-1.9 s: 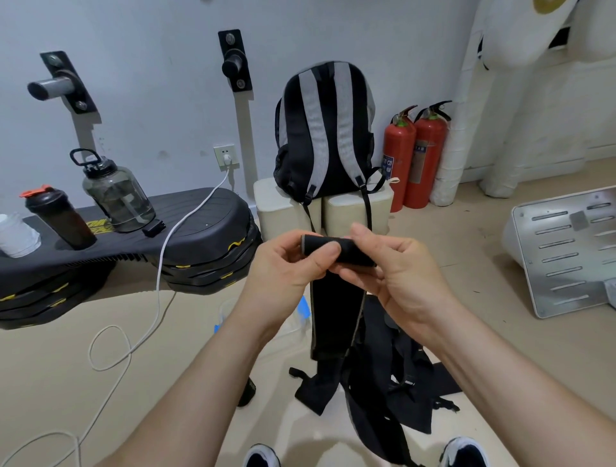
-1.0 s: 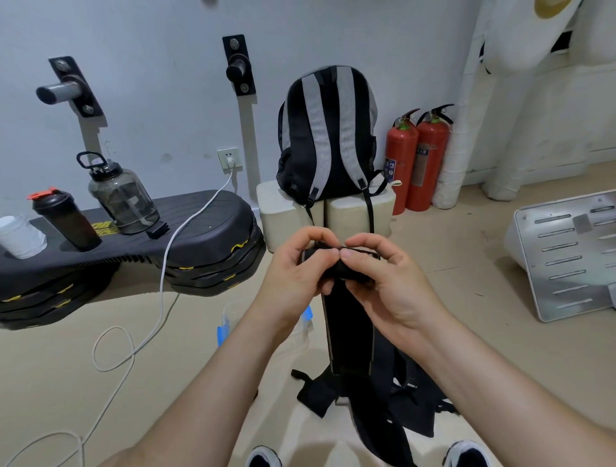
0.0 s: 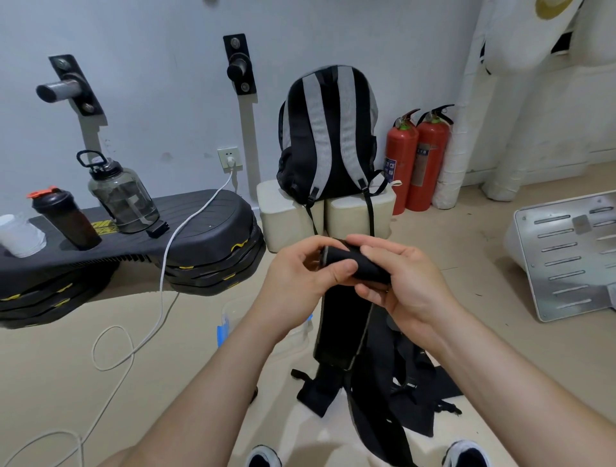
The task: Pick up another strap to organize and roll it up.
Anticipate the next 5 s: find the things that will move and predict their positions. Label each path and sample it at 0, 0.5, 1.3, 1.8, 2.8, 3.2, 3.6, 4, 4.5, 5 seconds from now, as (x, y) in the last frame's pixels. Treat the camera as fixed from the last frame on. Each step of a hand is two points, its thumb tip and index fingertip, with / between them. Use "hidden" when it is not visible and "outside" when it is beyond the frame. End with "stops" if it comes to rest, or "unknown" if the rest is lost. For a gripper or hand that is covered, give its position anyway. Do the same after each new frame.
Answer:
black wrap strap with grey edging: (354, 267) (350, 269) (350, 271) (356, 271) (359, 269) (366, 277) (357, 283) (361, 283) (362, 284) (371, 272)
left hand: (351, 264)/(349, 253) (329, 253)/(343, 256) (334, 248)/(331, 248) (362, 265)/(365, 261) (350, 252)/(355, 276) (337, 245)/(374, 292) (322, 216)/(349, 221) (333, 224)/(369, 251) (352, 249)/(356, 236) (384, 271)/(374, 256)
right hand: (359, 247)/(343, 240) (350, 250)/(339, 237) (350, 257)/(332, 239) (361, 246)/(350, 233) (358, 245)/(345, 230) (353, 245)/(346, 258) (354, 271)/(339, 270) (343, 264)/(344, 273) (354, 251)/(338, 263) (376, 239)/(361, 243)

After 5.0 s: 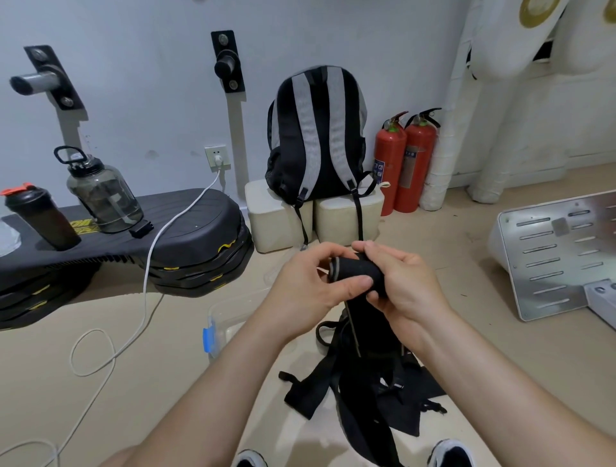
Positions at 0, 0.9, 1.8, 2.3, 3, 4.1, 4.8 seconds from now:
black wrap strap with grey edging: (358, 275) (352, 276) (344, 275) (351, 285) (357, 270) (356, 276) (364, 276)
left hand: (371, 275)/(361, 259) (350, 258)/(344, 258) (338, 264)/(348, 277) (333, 264)/(342, 276) (359, 247)/(348, 266) (353, 260)/(362, 276) (360, 253)/(353, 264)
right hand: (363, 242)/(348, 246) (356, 254)/(344, 240) (339, 248)/(329, 250) (344, 256)/(327, 261) (357, 245)/(341, 247) (351, 247)/(339, 233) (356, 254)/(348, 249)

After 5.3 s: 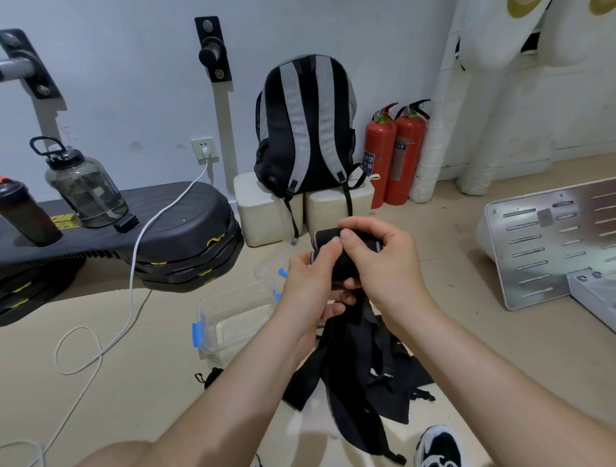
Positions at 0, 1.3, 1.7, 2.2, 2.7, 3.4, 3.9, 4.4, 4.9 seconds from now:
left hand: (339, 238)/(339, 254) (354, 237)/(348, 248) (332, 243)/(332, 260) (328, 246)/(339, 248) (335, 253)/(346, 252) (344, 243)/(348, 255) (350, 242)/(346, 250) (347, 236)/(337, 245) (345, 240)/(342, 250)
right hand: (343, 231)/(336, 225) (355, 234)/(338, 226) (338, 232)/(327, 231) (334, 237)/(329, 214) (341, 240)/(326, 225) (342, 230)/(332, 216) (349, 226)/(334, 217) (349, 224)/(336, 223) (349, 223)/(331, 229)

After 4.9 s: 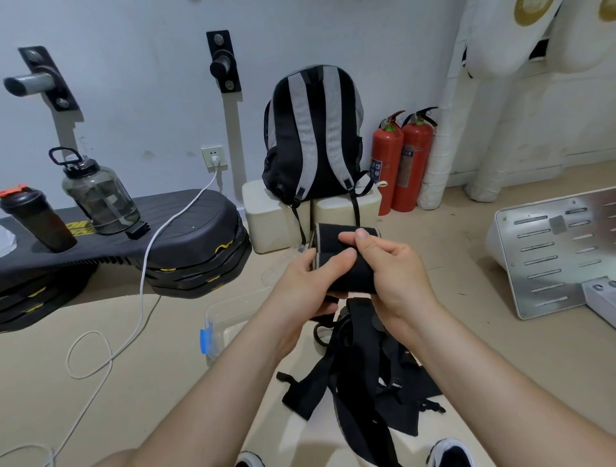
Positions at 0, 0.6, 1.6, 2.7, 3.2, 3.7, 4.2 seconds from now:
black wrap strap with grey edging: (348, 264) (347, 278) (402, 242) (396, 274) (348, 289) (340, 289) (344, 265)
left hand: (352, 249)/(349, 259) (344, 255)/(354, 288) (334, 225)/(313, 235) (293, 269)/(289, 293) (334, 244)/(339, 243) (317, 242)/(323, 243) (354, 256)/(355, 260)
right hand: (356, 231)/(338, 238) (342, 245)/(328, 241) (401, 237)/(366, 207) (384, 251)/(369, 186) (343, 265)/(336, 195) (333, 264)/(337, 206) (351, 236)/(355, 192)

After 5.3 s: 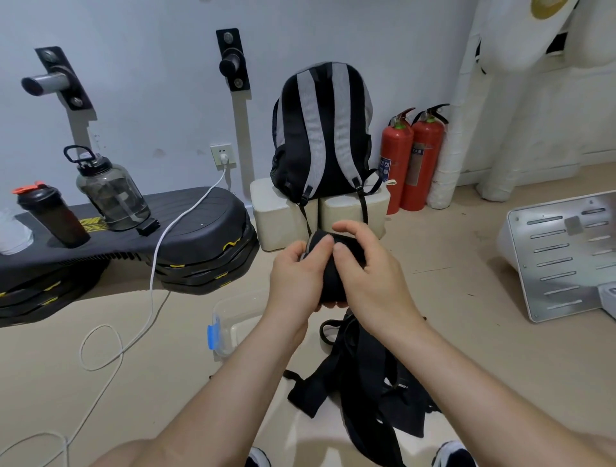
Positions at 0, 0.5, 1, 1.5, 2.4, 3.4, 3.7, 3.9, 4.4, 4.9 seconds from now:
black wrap strap with grey edging: (334, 270) (340, 268) (341, 261) (345, 244) (358, 239) (343, 253) (343, 260) (345, 267) (353, 269) (349, 271)
left hand: (328, 238)/(322, 261) (335, 234)/(333, 251) (362, 250)/(349, 251) (339, 265)/(336, 223) (344, 232)/(354, 246) (334, 239)/(336, 231) (330, 236)/(338, 238) (321, 233)/(326, 230) (311, 218)/(324, 236) (313, 227)/(323, 244)
right hand: (338, 244)/(329, 224) (340, 234)/(345, 213) (369, 225)/(361, 215) (340, 241)/(331, 234) (354, 230)/(352, 229) (335, 273)/(348, 242) (336, 284)/(339, 242) (345, 292)/(341, 251) (366, 293)/(351, 256) (358, 290)/(342, 256)

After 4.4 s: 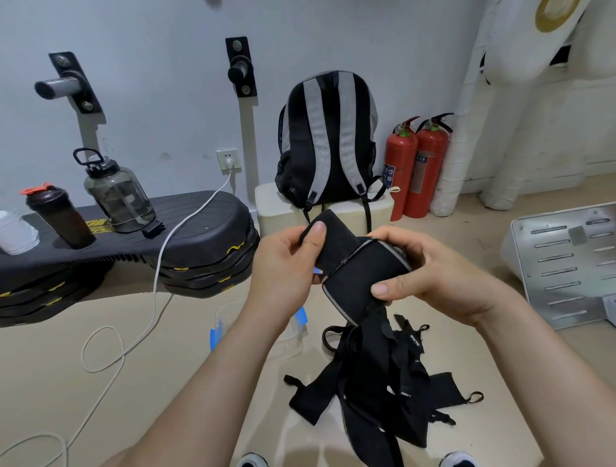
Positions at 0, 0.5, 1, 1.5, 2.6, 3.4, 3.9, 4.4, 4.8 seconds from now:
black wrap strap with grey edging: (361, 275) (357, 277) (347, 269) (351, 266) (354, 256) (342, 251) (337, 264) (343, 275) (342, 260)
left hand: (320, 225)/(332, 243) (321, 233)/(331, 250) (325, 238)/(330, 252) (326, 239)/(333, 240) (313, 246)/(332, 226) (310, 259)/(293, 245) (304, 281)/(335, 248) (309, 288)/(339, 258) (331, 267)/(347, 249)
right hand: (375, 299)/(360, 262) (366, 297)/(350, 262) (361, 292)/(351, 239) (345, 282)/(345, 235) (344, 281)/(344, 223) (330, 275)/(333, 228) (323, 251)/(324, 234) (335, 242)/(342, 244) (353, 261)/(347, 217)

